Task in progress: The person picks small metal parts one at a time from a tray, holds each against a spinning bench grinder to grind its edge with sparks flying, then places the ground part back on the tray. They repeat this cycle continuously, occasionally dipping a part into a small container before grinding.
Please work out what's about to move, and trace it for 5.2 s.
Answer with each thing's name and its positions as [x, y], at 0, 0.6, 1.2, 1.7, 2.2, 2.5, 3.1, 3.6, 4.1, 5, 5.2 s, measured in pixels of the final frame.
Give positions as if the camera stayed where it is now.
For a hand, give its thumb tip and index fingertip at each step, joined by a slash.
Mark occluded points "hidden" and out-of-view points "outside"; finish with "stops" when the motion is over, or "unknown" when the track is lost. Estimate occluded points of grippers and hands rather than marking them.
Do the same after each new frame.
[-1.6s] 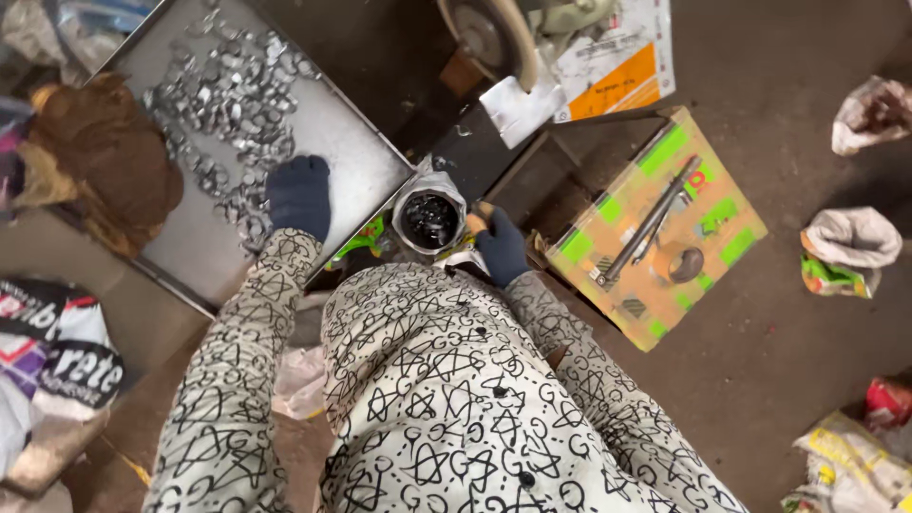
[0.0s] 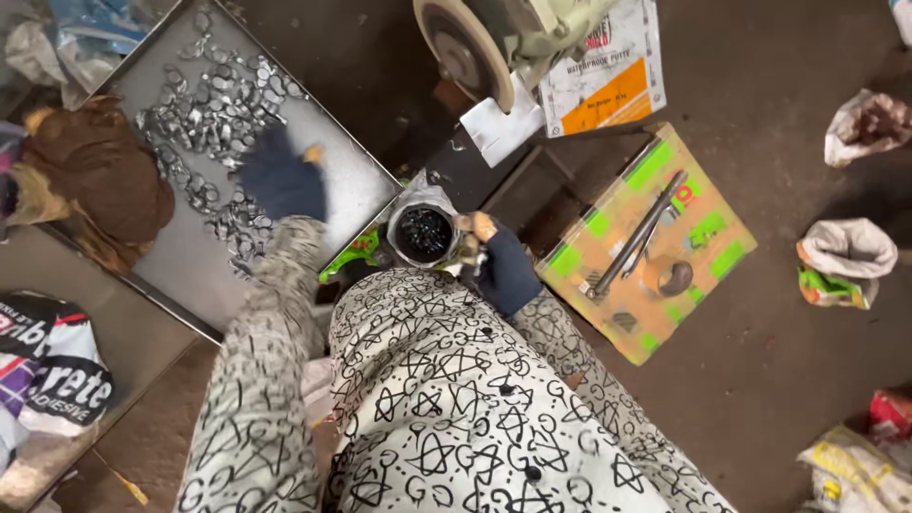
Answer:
left hand: [317, 128]/[266, 103] [482, 134]/[474, 102] [477, 135]/[476, 112] [340, 137]/[305, 111] [347, 177]/[350, 146] [480, 163]/[487, 147] [480, 125]/[471, 109] [495, 142]/[491, 116] [281, 166]/[260, 130] [479, 123]/[465, 109] [467, 122]/[461, 110]
right hand: [484, 223]/[461, 226] [497, 141]/[513, 121] [516, 127]/[514, 105] [502, 212]/[476, 224] [437, 224]/[436, 220] [510, 169]/[509, 162] [495, 133]/[508, 116] [517, 128]/[504, 105] [472, 224]/[464, 231] [499, 136]/[512, 116] [493, 136]/[508, 115]

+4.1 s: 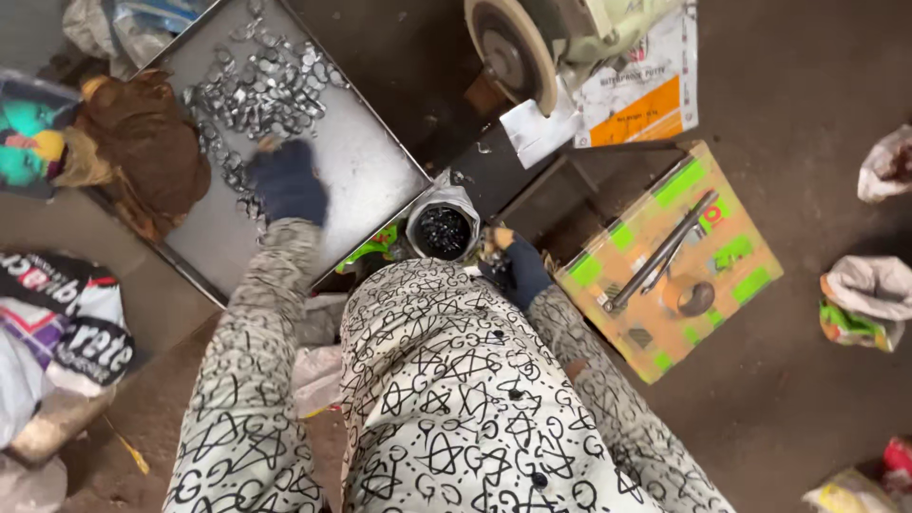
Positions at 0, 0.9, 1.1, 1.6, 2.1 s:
small shiny metal part: hidden [539, 123] [537, 124] [556, 191] hidden
left hand: [317, 153]/[300, 115] [519, 126]/[507, 111] [507, 125]/[502, 112] [530, 201]/[531, 161] [336, 178]/[324, 170]
right hand: [500, 228]/[491, 234] [539, 141]/[554, 122] [532, 140]/[550, 121] [577, 165]/[552, 165] [462, 220]/[473, 204]

